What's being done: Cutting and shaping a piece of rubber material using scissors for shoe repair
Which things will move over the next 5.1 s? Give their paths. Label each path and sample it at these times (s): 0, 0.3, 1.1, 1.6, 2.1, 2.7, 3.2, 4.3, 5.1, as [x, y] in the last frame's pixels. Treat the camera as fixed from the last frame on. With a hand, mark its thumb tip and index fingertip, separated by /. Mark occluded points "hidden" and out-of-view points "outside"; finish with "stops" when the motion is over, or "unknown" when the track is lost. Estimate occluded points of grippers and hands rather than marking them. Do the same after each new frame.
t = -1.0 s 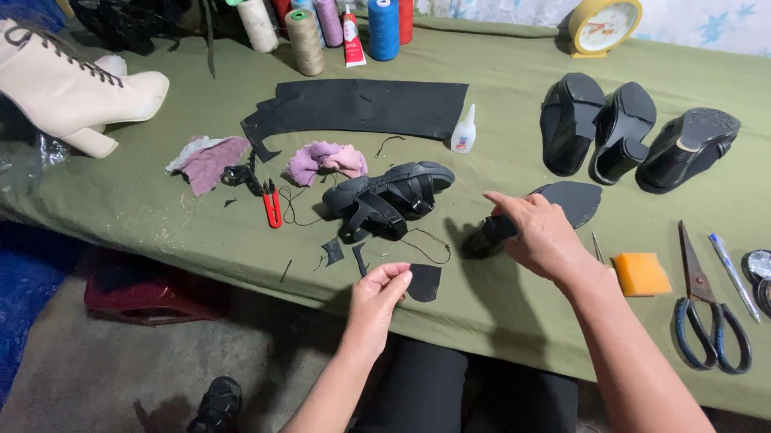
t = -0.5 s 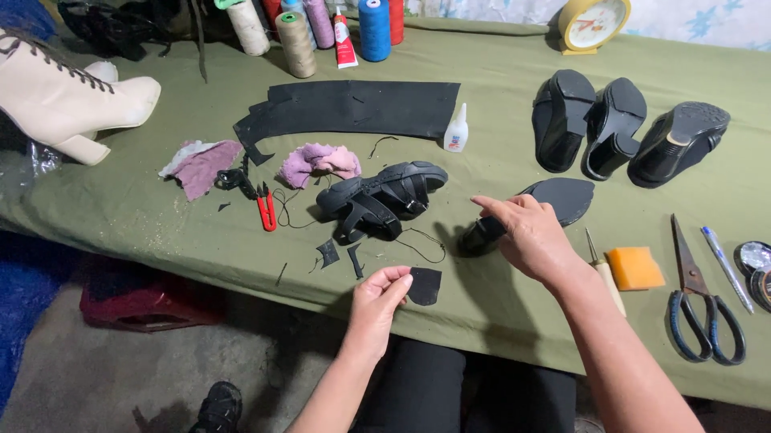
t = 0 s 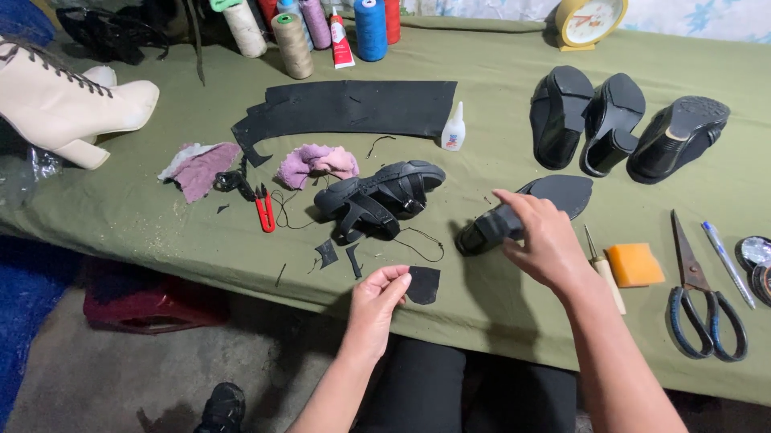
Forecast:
small black rubber heel piece: [423, 285] [424, 287] [425, 286] [427, 286] [436, 283] [558, 304] [570, 284] [558, 269] [558, 269]
left hand: [408, 278]/[410, 270] [410, 279]/[412, 271] [410, 278]/[413, 272] [412, 277]/[414, 272] [419, 275]/[421, 267] [538, 294]/[538, 290] [525, 313]/[526, 297] [483, 261]/[487, 240] [385, 214]/[373, 183]
right hand: [510, 245]/[496, 195] [484, 244]/[514, 203] [482, 237]/[506, 201] [463, 248]/[487, 223] [483, 282]/[496, 259] [568, 330]/[562, 316] [589, 300]/[582, 298] [586, 277]/[600, 277] [587, 286]/[602, 282]

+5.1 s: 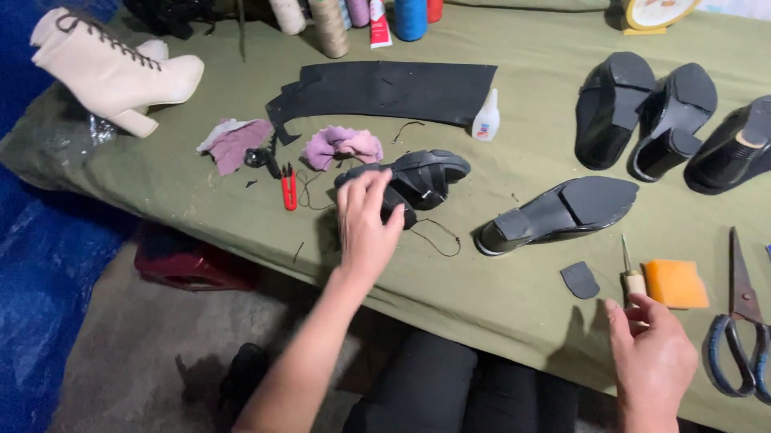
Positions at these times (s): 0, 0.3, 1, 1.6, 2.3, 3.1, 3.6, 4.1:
orange wax block: [676, 284] [676, 284] [676, 284] [684, 265] [681, 206] [686, 274] [693, 278] [693, 278]
pointed black rubber sole piece: [599, 198] [599, 198] [599, 198] [599, 198] [599, 198] [599, 198] [608, 200] [609, 183]
left hand: [398, 205]/[388, 172] [411, 190]/[404, 149] [428, 196]/[420, 143] [518, 257]/[510, 209] [535, 235]/[538, 206] [597, 223]/[584, 198] [591, 217]/[581, 194] [606, 199]/[592, 164]
right hand: [612, 303]/[631, 300] [599, 309]/[618, 304] [673, 299]/[718, 291] [681, 276]/[709, 256] [674, 220]/[698, 201] [648, 276]/[686, 267] [591, 296]/[615, 285] [576, 287]/[592, 275]

